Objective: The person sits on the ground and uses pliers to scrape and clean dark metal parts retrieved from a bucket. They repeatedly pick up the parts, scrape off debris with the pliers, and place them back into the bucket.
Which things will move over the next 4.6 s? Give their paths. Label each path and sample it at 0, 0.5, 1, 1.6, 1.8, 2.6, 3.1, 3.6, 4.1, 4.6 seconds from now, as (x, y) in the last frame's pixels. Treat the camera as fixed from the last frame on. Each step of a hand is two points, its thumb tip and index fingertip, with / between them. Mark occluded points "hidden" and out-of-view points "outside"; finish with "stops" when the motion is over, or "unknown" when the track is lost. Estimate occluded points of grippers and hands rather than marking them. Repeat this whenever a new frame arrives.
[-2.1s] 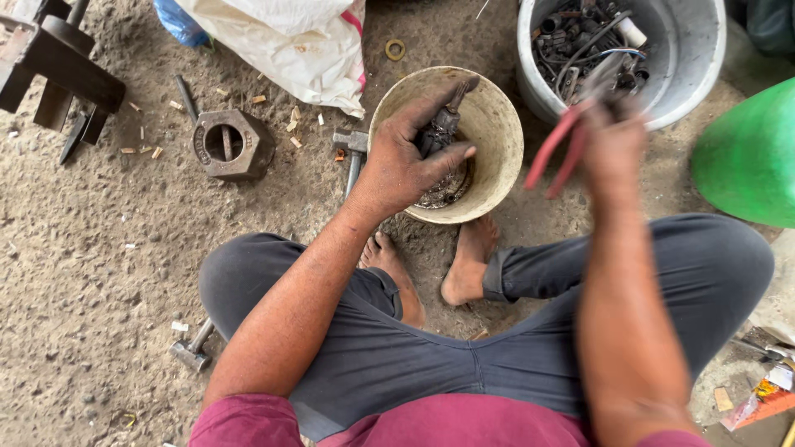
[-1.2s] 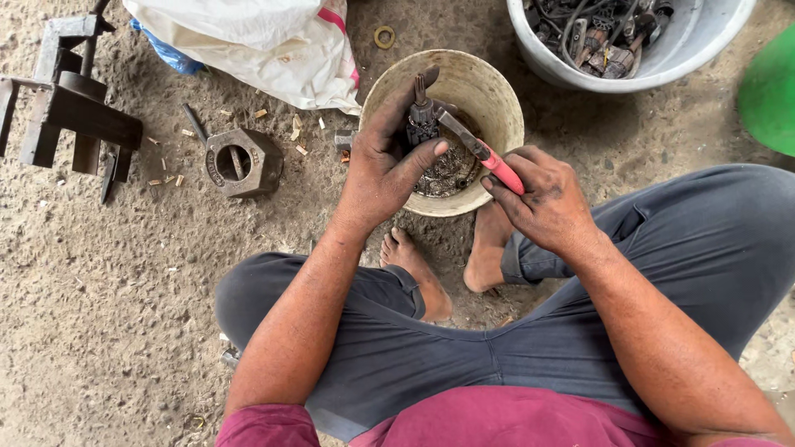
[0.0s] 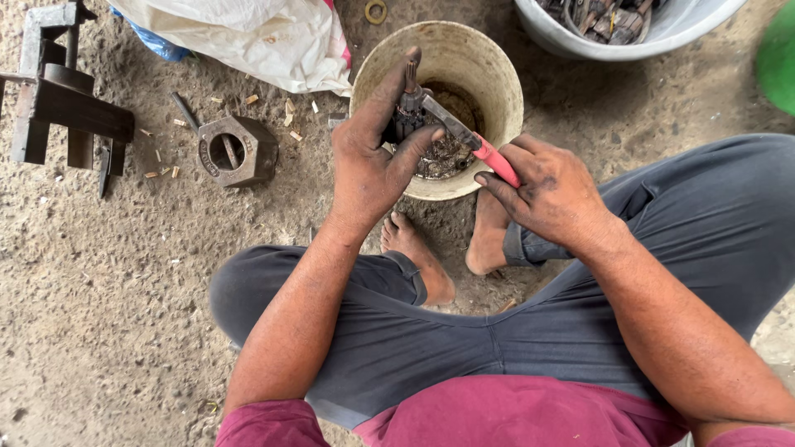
red-handled pliers: (476, 143) (480, 139) (489, 129) (493, 128) (489, 134) (490, 130) (491, 132) (488, 139) stops
left hand: (443, 137)/(409, 58) (437, 126)/(394, 43) (421, 130)/(403, 58) (429, 131)/(410, 72) (433, 131)/(401, 68) (430, 126)/(414, 64) (439, 129)/(413, 72) stops
right hand: (482, 184)/(494, 159) (476, 181)/(477, 168) (487, 167)/(500, 158) (491, 167)/(501, 153) (489, 172)/(500, 156) (488, 168)/(497, 153) (488, 171)/(498, 156) (490, 173)/(502, 159) (493, 177)/(504, 158) (493, 179)/(504, 158)

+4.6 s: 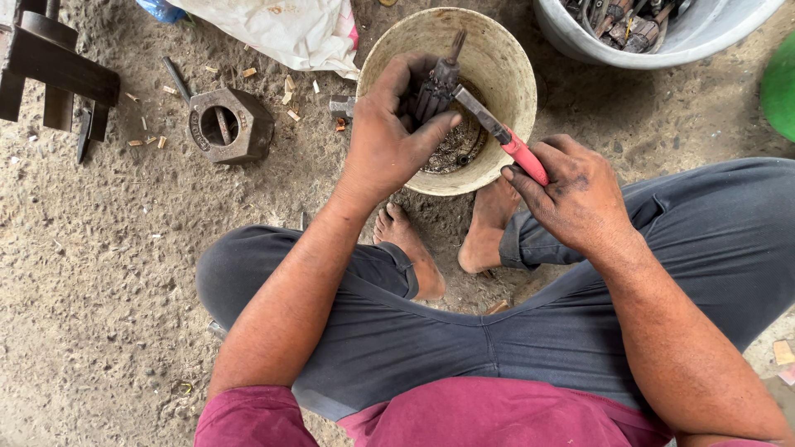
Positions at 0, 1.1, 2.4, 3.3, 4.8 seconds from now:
red-handled pliers: (504, 137) (501, 140) (479, 173) (485, 165) (489, 173)
dark motor armature: (437, 87) (442, 93) (442, 94) (423, 97) (447, 95)
left hand: (454, 118)/(434, 62) (457, 115)/(433, 64) (413, 74)/(448, 94) (392, 63)/(454, 91) (449, 85)/(433, 106)
right hand: (507, 176)/(520, 155) (500, 179)/(517, 165) (475, 215)/(475, 219) (494, 212)/(486, 213) (497, 214)/(496, 219)

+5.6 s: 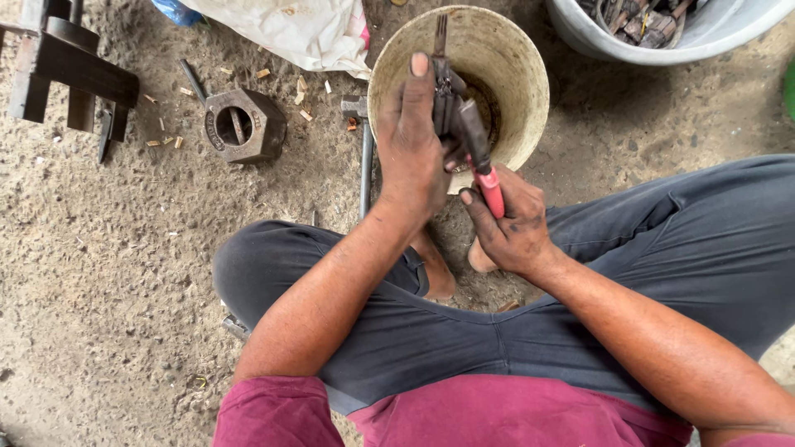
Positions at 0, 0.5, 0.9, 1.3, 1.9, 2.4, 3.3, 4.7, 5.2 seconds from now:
red-handled pliers: (482, 165) (492, 143) (484, 147) (486, 148) (476, 170) (487, 150) (472, 165) (465, 162) (469, 152)
dark motor armature: (442, 93) (424, 91) (432, 95) (437, 75) (426, 82) (435, 75) (424, 83) (419, 81) (417, 92)
left hand: (414, 74)/(446, 101) (401, 72)/(428, 74) (414, 77)/(432, 75) (428, 79)/(437, 63) (399, 63)/(431, 67) (438, 81)/(441, 71) (394, 55)/(448, 80) (406, 65)/(430, 69) (380, 62)/(425, 77)
right hand: (465, 195)/(471, 186) (482, 184)/(490, 171) (477, 188)/(489, 181) (476, 184)/(496, 187) (461, 211)/(459, 188) (482, 191)/(490, 181) (460, 200)/(462, 190) (462, 206)/(466, 211) (455, 186)/(464, 180)

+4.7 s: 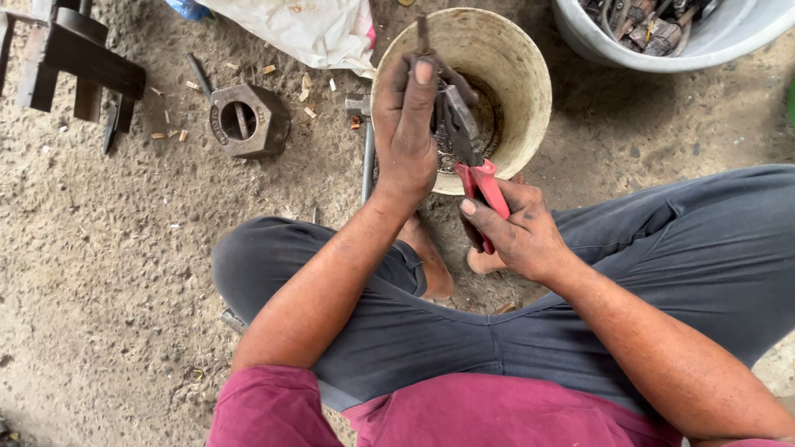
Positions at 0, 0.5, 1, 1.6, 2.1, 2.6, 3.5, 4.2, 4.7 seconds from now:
red-handled pliers: (472, 165) (477, 155) (484, 153) (480, 194) (489, 167) (467, 187) (507, 216) (493, 201) (493, 201)
dark motor armature: (432, 82) (428, 93) (439, 77) (446, 115) (437, 91) (362, 53) (354, 34) (430, 56) (423, 55)
thin wire strand: hidden hidden hidden hidden hidden (417, 105) (413, 97) (442, 109) (461, 116)
left hand: (421, 66)/(442, 71) (394, 61)/(437, 78) (425, 71)/(437, 68) (439, 77)/(477, 97) (425, 62)/(466, 70) (321, 10)/(359, 13) (322, 18)/outside (451, 82)/(433, 18) (440, 78)/(422, 29)
right hand: (467, 209)/(471, 214) (461, 188)/(470, 182) (474, 192)/(479, 173) (498, 237)/(483, 253) (497, 211)/(483, 224) (477, 227)/(467, 236) (533, 235)/(540, 225) (469, 126)/(483, 85) (473, 124)/(484, 115)

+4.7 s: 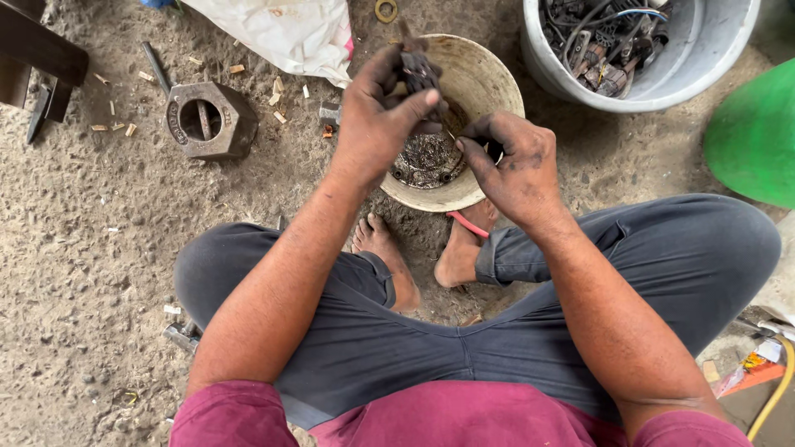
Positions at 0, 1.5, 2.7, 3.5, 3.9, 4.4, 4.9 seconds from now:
dark motor armature: (419, 72) (437, 103) (397, 66) (440, 93) (461, 106) (416, 93) (429, 85)
thin wire strand: (450, 134) hidden (456, 108) (508, 93) (531, 87) (496, 95) (458, 103)
left hand: (433, 96)/(419, 48) (432, 113)/(443, 71) (390, 40)/(425, 39) (443, 65)/(432, 58) (454, 120)/(460, 88) (406, 64)/(424, 67) (415, 54)/(436, 70)
right hand: (460, 142)/(471, 135) (529, 86)/(521, 88) (499, 130)/(490, 129) (461, 135)/(458, 123) (572, 84)/(556, 91) (504, 138)/(503, 114) (477, 125)/(466, 121)

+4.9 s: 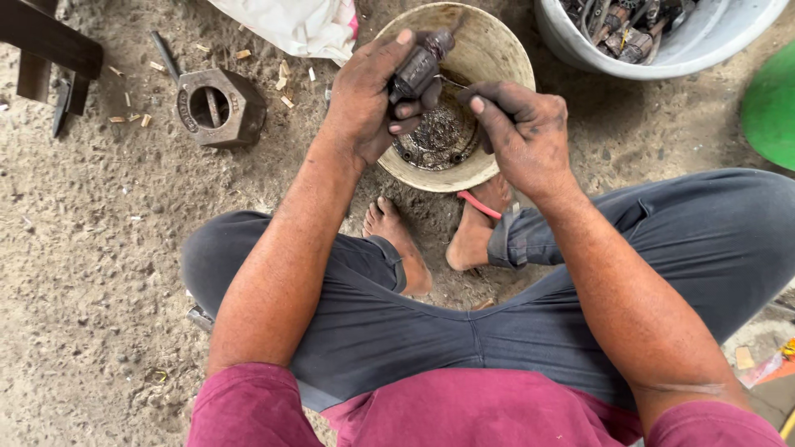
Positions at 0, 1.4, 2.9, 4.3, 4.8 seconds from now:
dark motor armature: (420, 67) (383, 40) (417, 84) (432, 67) (437, 101)
thin wire strand: (452, 83) (425, 94) hidden hidden hidden
left hand: (401, 35)/(427, 51) (374, 14)/(377, 13) (436, 88)/(427, 75) (446, 81)/(453, 54) (443, 119)/(451, 94)
right hand: (473, 105)/(462, 102) (448, 135)/(444, 128) (536, 72)/(532, 61) (485, 147)/(480, 137) (487, 117)/(483, 96)

